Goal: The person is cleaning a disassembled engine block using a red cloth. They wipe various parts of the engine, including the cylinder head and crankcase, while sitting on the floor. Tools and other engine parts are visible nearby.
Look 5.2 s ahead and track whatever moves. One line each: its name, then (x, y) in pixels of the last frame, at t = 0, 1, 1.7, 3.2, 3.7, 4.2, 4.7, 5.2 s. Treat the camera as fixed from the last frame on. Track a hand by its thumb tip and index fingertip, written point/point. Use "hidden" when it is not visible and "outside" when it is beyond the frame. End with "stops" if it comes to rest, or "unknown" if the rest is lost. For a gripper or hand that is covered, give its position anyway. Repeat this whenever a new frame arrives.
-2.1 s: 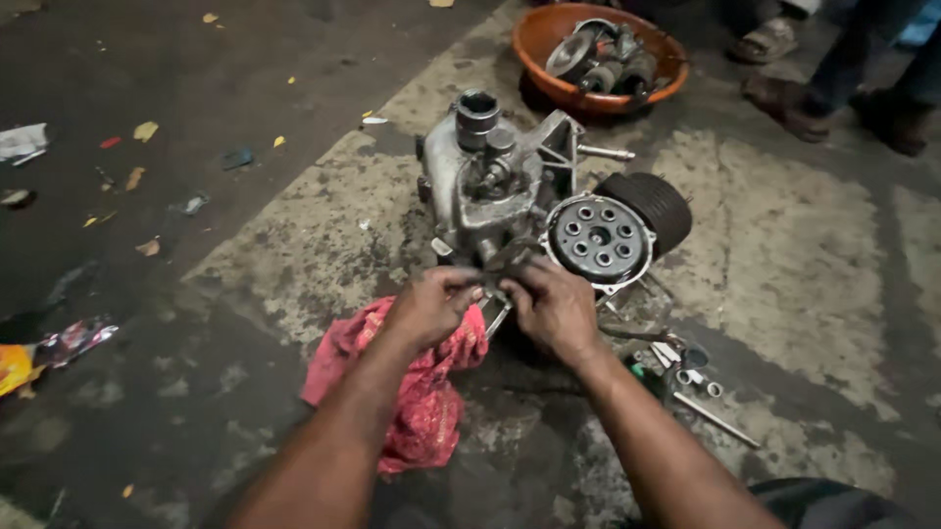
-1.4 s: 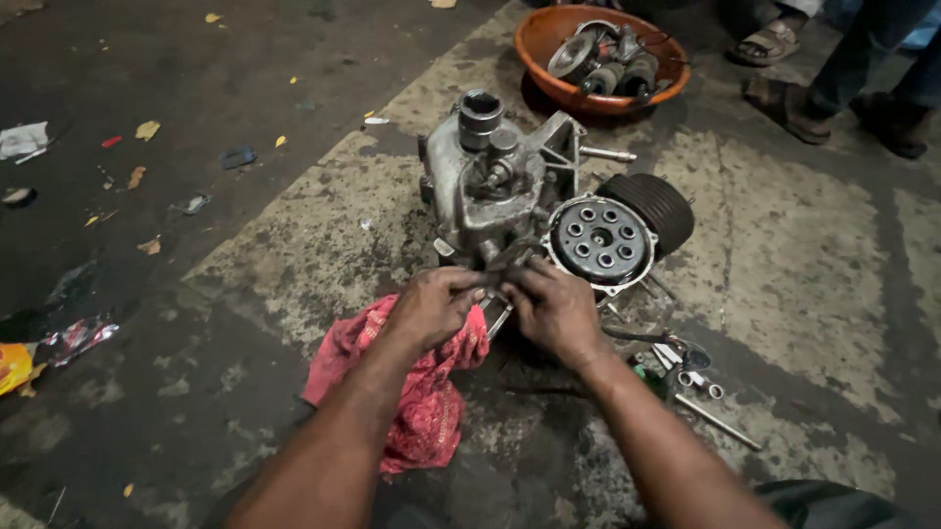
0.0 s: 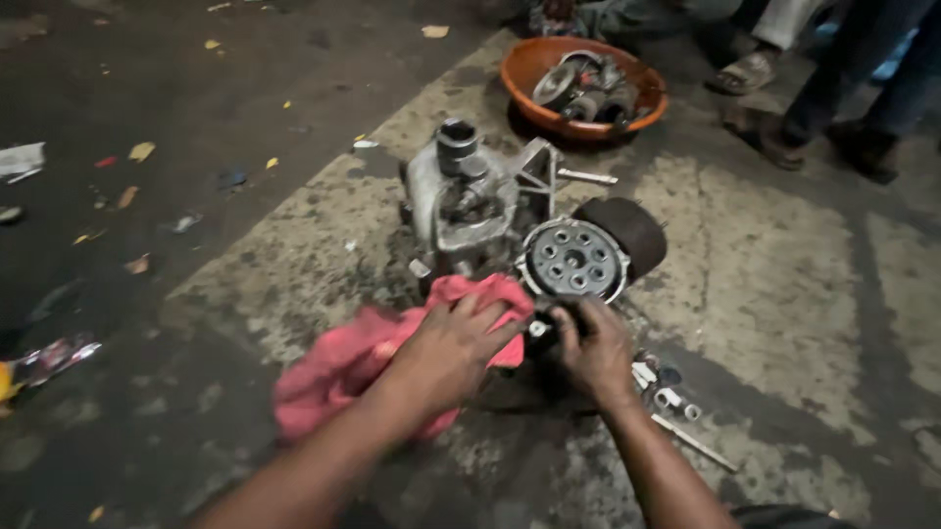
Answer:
red cloth: (375, 353) (421, 390) (421, 424) stops
small dark scrubbing rag: (559, 309) (610, 354) (588, 327) (475, 359) (493, 344) (467, 336) (486, 340) (488, 326)
left hand: (482, 361)/(516, 321) (425, 287)/(389, 249) (460, 379)/(452, 316) (456, 378)/(457, 327) (461, 380)/(456, 329) (456, 378)/(461, 324) stops
right hand: (558, 307)/(564, 302) (603, 366)/(590, 336) (584, 326)/(577, 314) (470, 380)/(465, 348) (488, 359)/(484, 339) (481, 356)/(456, 327) (490, 360)/(463, 340) (472, 332)/(471, 319)

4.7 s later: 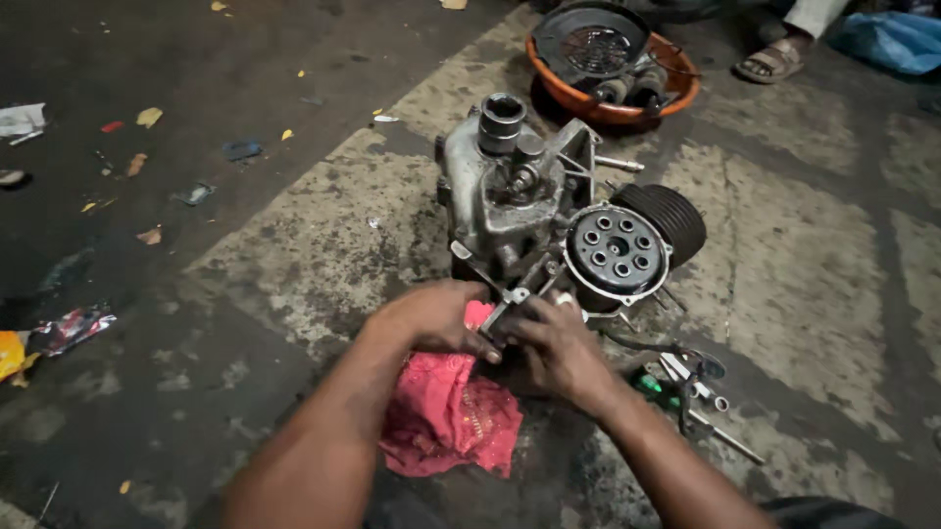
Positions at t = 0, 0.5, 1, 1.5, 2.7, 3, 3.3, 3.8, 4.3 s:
small dark scrubbing rag: (518, 322) (519, 308) (521, 308) (532, 415) (584, 324) (546, 293) (548, 287) hidden hidden
left hand: (485, 363)/(480, 302) (483, 357)/(482, 301) (485, 360)/(480, 302) (475, 363)/(461, 307) (494, 359)/(488, 321) (506, 353)/(485, 310) (505, 353)/(491, 318) (504, 346)/(483, 302) (506, 346)/(477, 291)
right hand: (520, 342)/(495, 321) (503, 313)/(502, 300) (512, 328)/(507, 319) (515, 433)/(514, 394) (573, 327)/(578, 308) (552, 311)/(543, 281) (554, 301)/(549, 276) (482, 471)/(475, 442) (447, 528)/(433, 499)

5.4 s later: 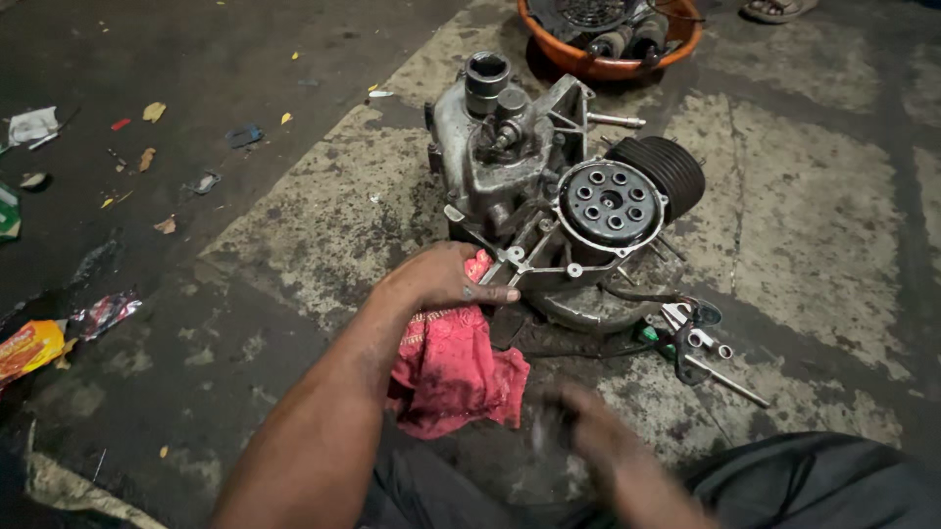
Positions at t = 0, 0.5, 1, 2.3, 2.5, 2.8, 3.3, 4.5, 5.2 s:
small dark scrubbing rag: (554, 423) (555, 248) (571, 228) (532, 177) (537, 181) (551, 168) (579, 193) (530, 243) (538, 233)
left hand: (509, 305)/(487, 270) (499, 330)/(484, 289) (497, 328)/(479, 289) (499, 327)/(485, 279) (503, 328)/(490, 273) (500, 325)/(483, 277) (506, 322)/(483, 276) (500, 328)/(481, 284) (500, 327)/(484, 290)
right hand: (556, 423)/(536, 402) (559, 263)/(556, 238) (562, 241)/(556, 216) (558, 202)/(523, 171) (561, 203)/(523, 186) (570, 193)/(535, 176) (578, 208)/(563, 192) (542, 260)/(540, 241) (540, 237)/(537, 222)

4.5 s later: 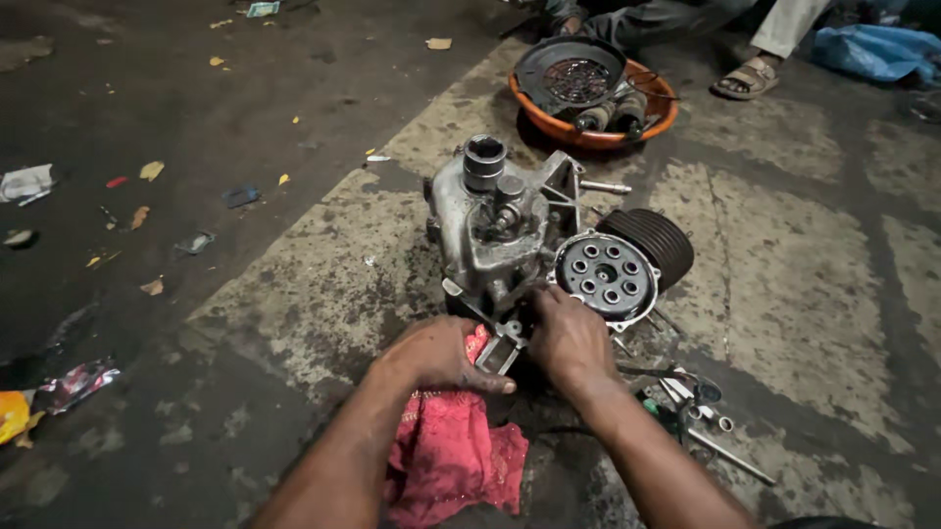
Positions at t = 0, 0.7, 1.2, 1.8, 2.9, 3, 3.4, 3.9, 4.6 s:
right hand: (543, 326)/(541, 307) (541, 304)/(538, 289) (522, 315)/(534, 307) (537, 296)/(541, 288) (525, 297)/(545, 300) (534, 296)/(544, 302) (533, 300)/(539, 297) (538, 295)/(542, 293) (522, 302)/(534, 308)

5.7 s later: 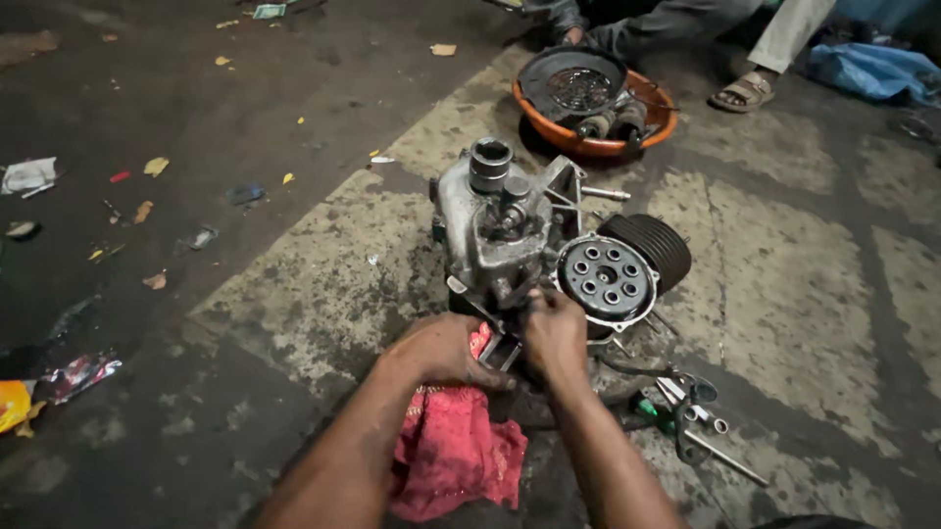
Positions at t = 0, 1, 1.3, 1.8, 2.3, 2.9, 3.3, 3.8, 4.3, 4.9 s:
small dark scrubbing rag: (529, 298) (569, 284) (581, 267) (560, 281) (549, 290) (579, 248) (560, 263) (585, 248) (569, 228) (581, 216)
left hand: (502, 391)/(485, 339) (505, 394)/(480, 347) (503, 394)/(477, 359) (504, 393)/(480, 346) (504, 391)/(485, 338) (505, 390)/(482, 349) (505, 389)/(482, 344) stops
right hand: (535, 295)/(533, 296) (563, 282)/(566, 274) (568, 272)/(569, 267) (555, 280)/(565, 271) (555, 284)/(559, 274) (580, 245)/(580, 240) (559, 254)/(568, 242) (587, 240)/(582, 248) (569, 229)/(571, 225) (577, 218)/(579, 214)

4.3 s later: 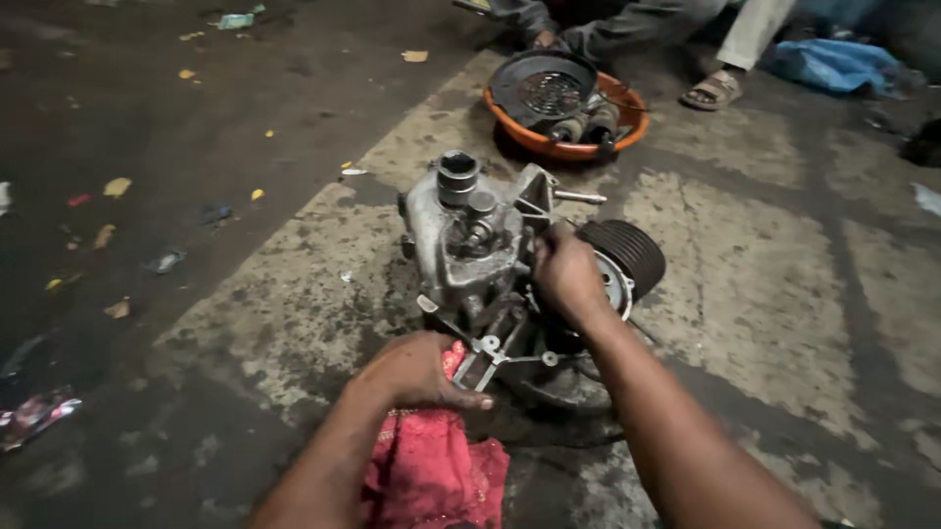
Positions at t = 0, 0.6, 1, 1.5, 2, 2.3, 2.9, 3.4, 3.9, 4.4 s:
small dark scrubbing rag: (545, 241) (558, 226) (564, 211) (536, 227) (515, 337) (526, 329) (521, 334) (543, 321) (556, 334) (543, 328)
right hand: (545, 241)/(547, 237) (554, 229)/(556, 224) (550, 224)/(547, 222) (538, 236)/(542, 227) (533, 328)/(532, 326) (523, 328)/(525, 317) (517, 335)/(524, 323) (540, 329)/(543, 323) (548, 337)/(556, 321) (554, 359)/(543, 320)

